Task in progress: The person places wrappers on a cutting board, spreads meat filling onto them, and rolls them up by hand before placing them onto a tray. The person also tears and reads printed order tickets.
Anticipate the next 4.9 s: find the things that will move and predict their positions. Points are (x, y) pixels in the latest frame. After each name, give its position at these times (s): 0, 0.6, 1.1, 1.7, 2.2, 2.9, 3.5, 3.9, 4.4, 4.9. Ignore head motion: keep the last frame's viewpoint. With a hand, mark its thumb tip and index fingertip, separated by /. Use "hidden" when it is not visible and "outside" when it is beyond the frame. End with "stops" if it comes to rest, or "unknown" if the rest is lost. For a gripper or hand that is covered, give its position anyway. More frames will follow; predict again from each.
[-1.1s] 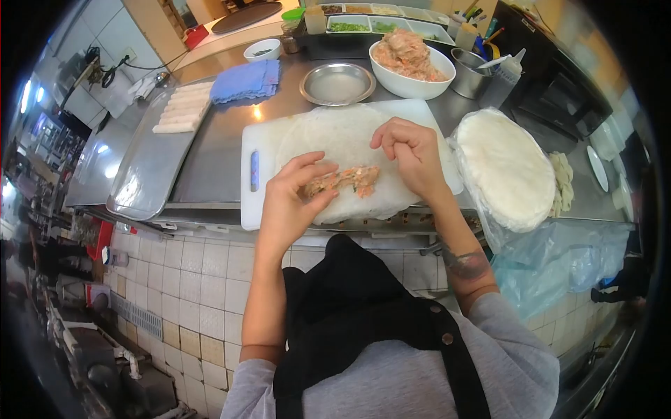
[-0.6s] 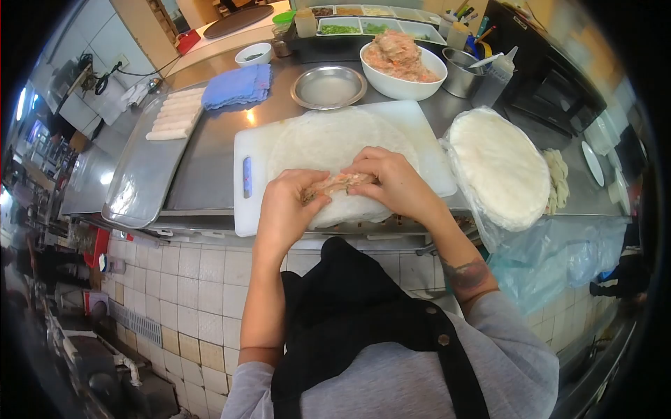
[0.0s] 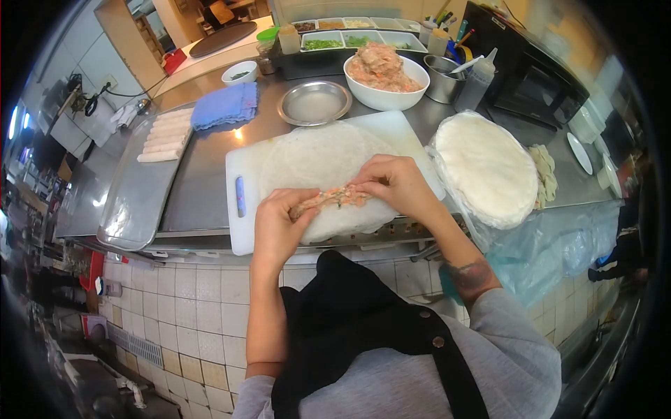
strip of pink meat filling: (330, 197) (346, 191) (341, 195) (334, 197) (334, 197) (333, 199) (342, 195) stops
left hand: (314, 212)/(314, 191) (350, 201)/(347, 188) (331, 206)/(315, 172) (287, 217)/(271, 190) unknown
right hand: (358, 191)/(357, 185) (359, 209)/(352, 183) (412, 106)/(406, 87) (411, 109)/(408, 93) (394, 106)/(400, 90) (362, 195)/(366, 189) (367, 203)/(362, 184) (383, 191)/(381, 178) (383, 187)/(383, 180) (378, 198)/(373, 179)

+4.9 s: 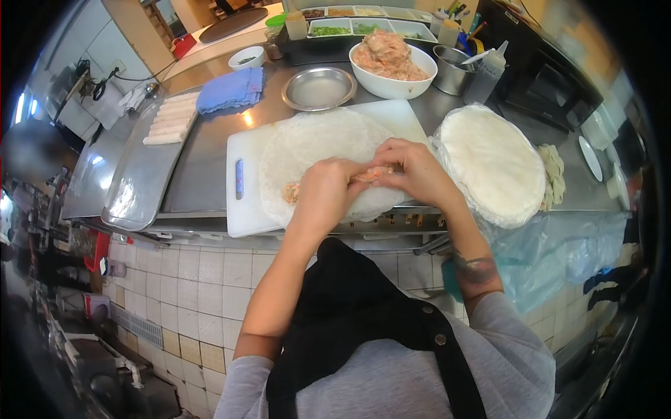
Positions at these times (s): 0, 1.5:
strip of pink meat filling: (342, 181) (322, 184)
left hand: (363, 186)/(363, 172) (291, 204)/(292, 184)
right hand: (377, 186)/(372, 167) (358, 189)/(358, 176)

